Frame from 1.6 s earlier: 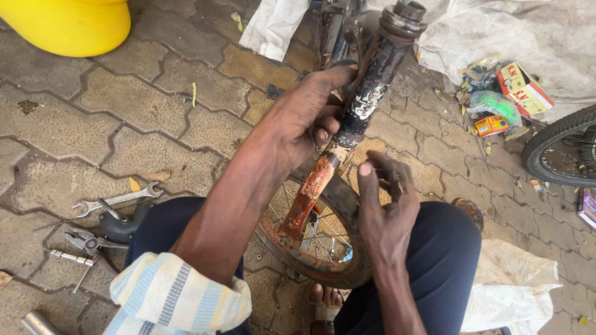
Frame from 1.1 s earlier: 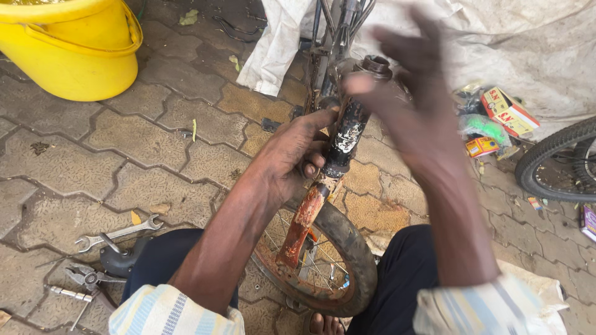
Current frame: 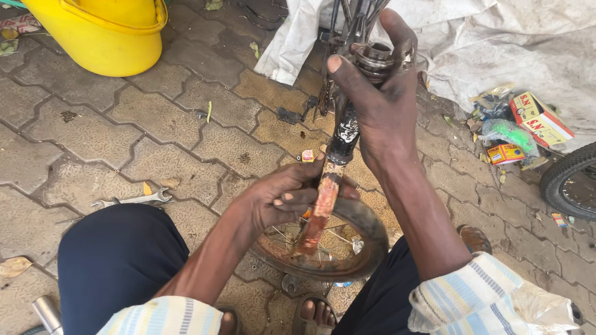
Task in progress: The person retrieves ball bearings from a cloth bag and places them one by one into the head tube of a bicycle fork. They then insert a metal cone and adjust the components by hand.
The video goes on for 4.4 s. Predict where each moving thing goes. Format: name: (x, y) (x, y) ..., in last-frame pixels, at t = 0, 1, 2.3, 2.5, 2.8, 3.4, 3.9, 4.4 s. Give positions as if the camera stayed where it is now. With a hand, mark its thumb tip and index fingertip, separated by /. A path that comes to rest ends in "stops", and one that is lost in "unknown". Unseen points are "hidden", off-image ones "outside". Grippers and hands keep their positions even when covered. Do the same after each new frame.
black bicycle frame: (349, 110) (350, 92) (420, 92) (422, 92) (432, 102) (432, 95) (424, 104) (411, 97)
rusty fork with small wheel: (319, 216) (301, 201) (346, 206) (349, 204) (353, 201) (368, 181) (384, 200) (384, 200)
metal headset cone ring: (375, 62) (378, 53) (452, 72) (454, 73) (463, 82) stops
left hand: (320, 153)/(342, 179) (330, 165)/(336, 171) (368, 174)/(375, 180) (372, 175)/(378, 182) (377, 183)/(384, 194) (374, 182)/(400, 180) (342, 72)/(371, 72) (380, 69)/(385, 83)
right hand: (330, 65)/(384, 15) (345, 95)/(382, 35) (448, 96)/(451, 55) (452, 100)/(454, 60) (484, 96)/(467, 69) (469, 100)/(467, 72) (456, 104)/(467, 75) (458, 96)/(468, 71)

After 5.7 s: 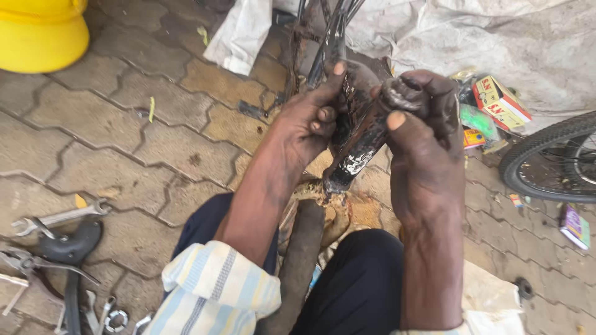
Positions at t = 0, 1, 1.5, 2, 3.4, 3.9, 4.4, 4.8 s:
black bicycle frame: (359, 107) (361, 100) (366, 100) (365, 99) (358, 103) (364, 107) (360, 93) (356, 94)
metal headset cone ring: (402, 96) (395, 97) (407, 96) (407, 95) (390, 97) (402, 95) (401, 87) (391, 86)
left hand: (334, 73)/(337, 91) (337, 73)/(336, 96) (343, 72)/(344, 93) (346, 72)/(349, 95) (338, 77)/(344, 93) (275, 85)/(317, 85) (252, 91)/(293, 88) (269, 117)/(304, 125)
right hand: (390, 120)/(411, 83) (406, 113)/(414, 71) (407, 115)/(421, 73) (402, 119)/(421, 73) (395, 116)/(412, 80) (423, 111)/(416, 75) (425, 96)/(418, 71) (417, 96)/(411, 72)

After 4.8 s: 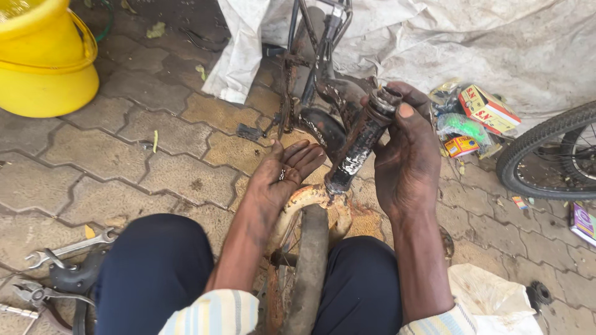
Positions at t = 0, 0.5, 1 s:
black bicycle frame: (354, 112) (352, 114) (313, 125)
metal headset cone ring: (384, 102) (382, 100) (323, 90)
left hand: (275, 140)/(308, 144) (313, 130)/(326, 136) (303, 136)/(305, 140)
right hand: (406, 109)/(399, 89) (400, 127)/(406, 98) (441, 272)/(458, 249)

